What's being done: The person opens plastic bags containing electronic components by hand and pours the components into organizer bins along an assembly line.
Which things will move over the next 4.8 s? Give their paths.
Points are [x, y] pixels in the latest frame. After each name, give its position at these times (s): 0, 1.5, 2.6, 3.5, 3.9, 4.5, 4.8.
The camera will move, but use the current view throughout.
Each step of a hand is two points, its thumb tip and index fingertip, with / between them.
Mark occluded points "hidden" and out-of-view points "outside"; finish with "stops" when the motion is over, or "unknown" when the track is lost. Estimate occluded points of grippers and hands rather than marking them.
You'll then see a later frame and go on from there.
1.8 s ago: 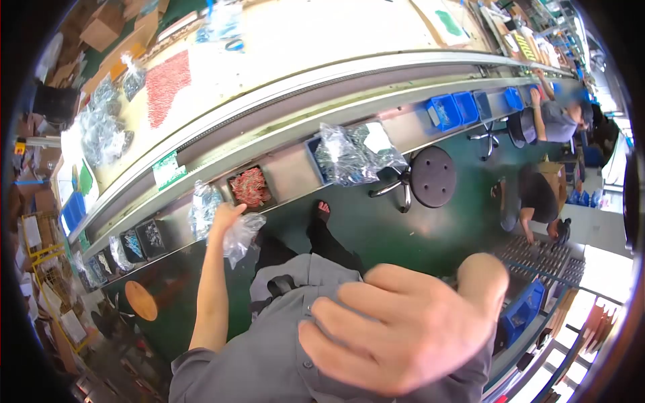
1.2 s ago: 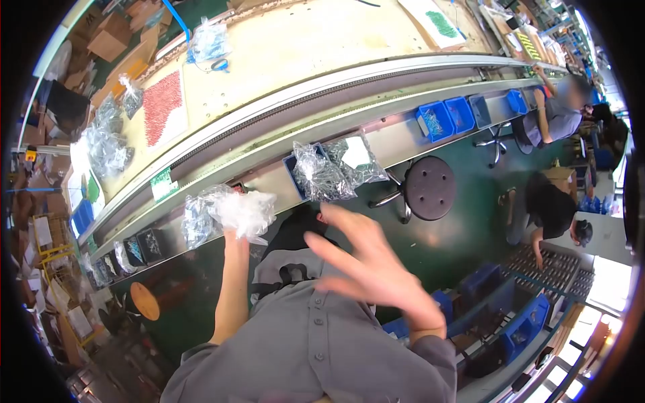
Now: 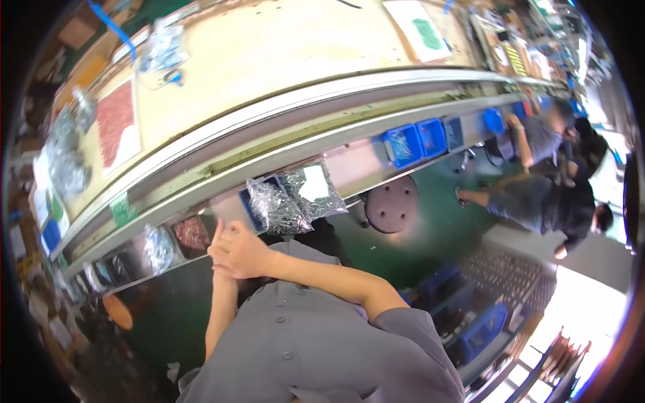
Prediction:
crumpled empty clear plastic bag: hidden [264, 257] [268, 244] [262, 254] [269, 252] [270, 245] [268, 243]
knotted clear bag of dark components: [276, 208] [265, 217] [268, 209] [269, 204] [269, 203] [263, 200] [257, 202]
bag of dark components with white label: [313, 190] [350, 172] stops
left hand: [217, 223]/[233, 230] [243, 229]/[248, 229] [247, 216]/[253, 216] [251, 225]/[247, 218] [264, 226]/[257, 220] [260, 217]/[260, 218] [261, 216]/[260, 215]
right hand: [217, 268]/[216, 252] [357, 163]/[364, 149] [320, 191]/[314, 190] [335, 195]/[332, 195] [323, 192]/[318, 186] [272, 215]/[273, 212] [271, 212]/[270, 207]

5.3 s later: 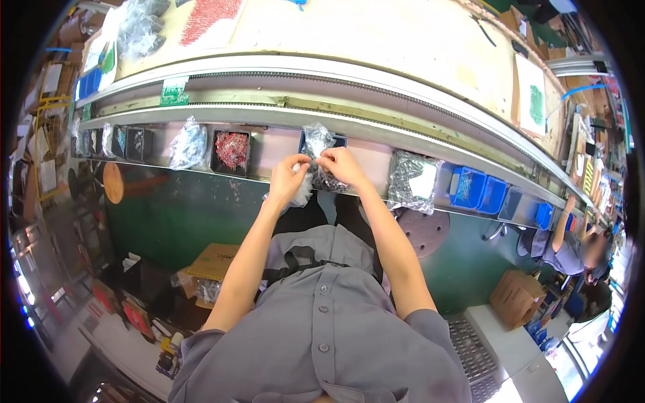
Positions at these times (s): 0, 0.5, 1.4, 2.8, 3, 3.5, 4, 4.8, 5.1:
crumpled empty clear plastic bag: [300, 191] [301, 184] [286, 180] [358, 207] [359, 210] [367, 218] [375, 214] [372, 217] [367, 211]
knotted clear bag of dark components: [324, 161] [322, 159] [321, 159] [387, 185] [381, 183] [387, 184] [382, 178] [379, 174] [379, 172]
left hand: [306, 166]/[307, 160] [312, 153]/[305, 143] [291, 155]/[291, 149] [374, 183]/[373, 180] [372, 186]/[370, 182] [375, 193]/[372, 190] [377, 186]/[370, 183] [372, 187]/[364, 184] [371, 184]/[371, 181]
right hand: [319, 160]/[323, 165] [317, 164]/[319, 165] [331, 156]/[331, 158] [390, 179]/[390, 179] [387, 167]/[388, 157] [397, 172]/[391, 168] [384, 187]/[382, 181] stops

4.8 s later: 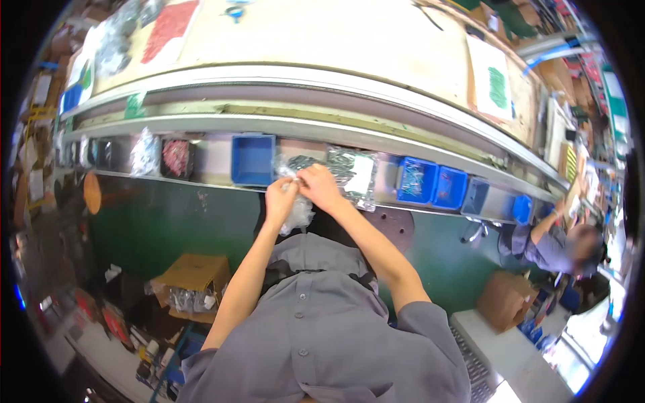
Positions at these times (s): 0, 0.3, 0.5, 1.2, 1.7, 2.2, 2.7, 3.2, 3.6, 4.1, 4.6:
crumpled empty clear plastic bag: [298, 215] [292, 208] [294, 203] [288, 202] [288, 204] [292, 202] [286, 205] [290, 202] [291, 204] [290, 204] [298, 205]
knotted clear bag of dark components: [301, 169] [301, 167] [302, 164] [306, 162] [307, 159] [304, 159] [302, 164] [303, 160] [304, 163] [301, 160] [305, 157]
left hand: [294, 183]/[290, 181] [294, 180]/[296, 177] [295, 174]/[292, 169] [299, 175]/[295, 173] [293, 171]/[290, 170] [299, 172]/[294, 171] [292, 175]/[291, 174] [300, 172]/[295, 168] [291, 170]/[295, 175] [297, 172]/[290, 171] [300, 171]/[298, 171]

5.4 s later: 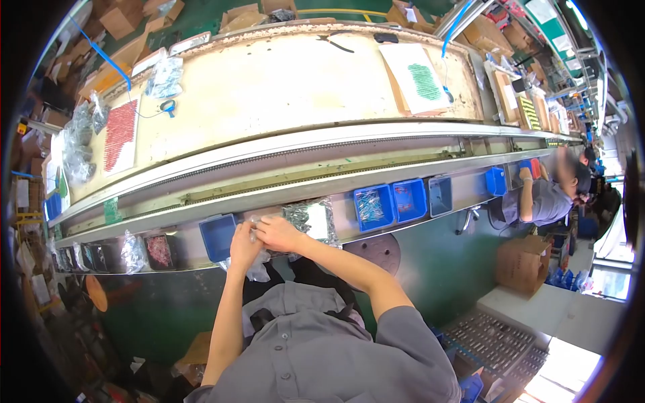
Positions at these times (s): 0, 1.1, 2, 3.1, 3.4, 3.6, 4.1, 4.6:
crumpled empty clear plastic bag: [258, 268] [256, 273] [268, 269] [273, 264] [264, 272] [265, 269] [257, 279] [255, 283]
knotted clear bag of dark components: [256, 224] [256, 229] [265, 238] [271, 243] [264, 244] [263, 245] [257, 245] [246, 262]
left hand: [260, 234]/[255, 230] [256, 240]/[251, 239] [258, 237]/[257, 235] [263, 239]/[263, 237] [258, 245]/[256, 242] [257, 244]/[255, 242] [257, 253]/[249, 235] [262, 249]/[262, 244]
right hand: [265, 242]/[262, 235] [260, 243]/[261, 237] [266, 241]/[265, 235] [267, 248]/[270, 241] [265, 246]/[268, 241] [261, 256]/[263, 250] [257, 238]/[256, 237] [220, 264]/[219, 261]

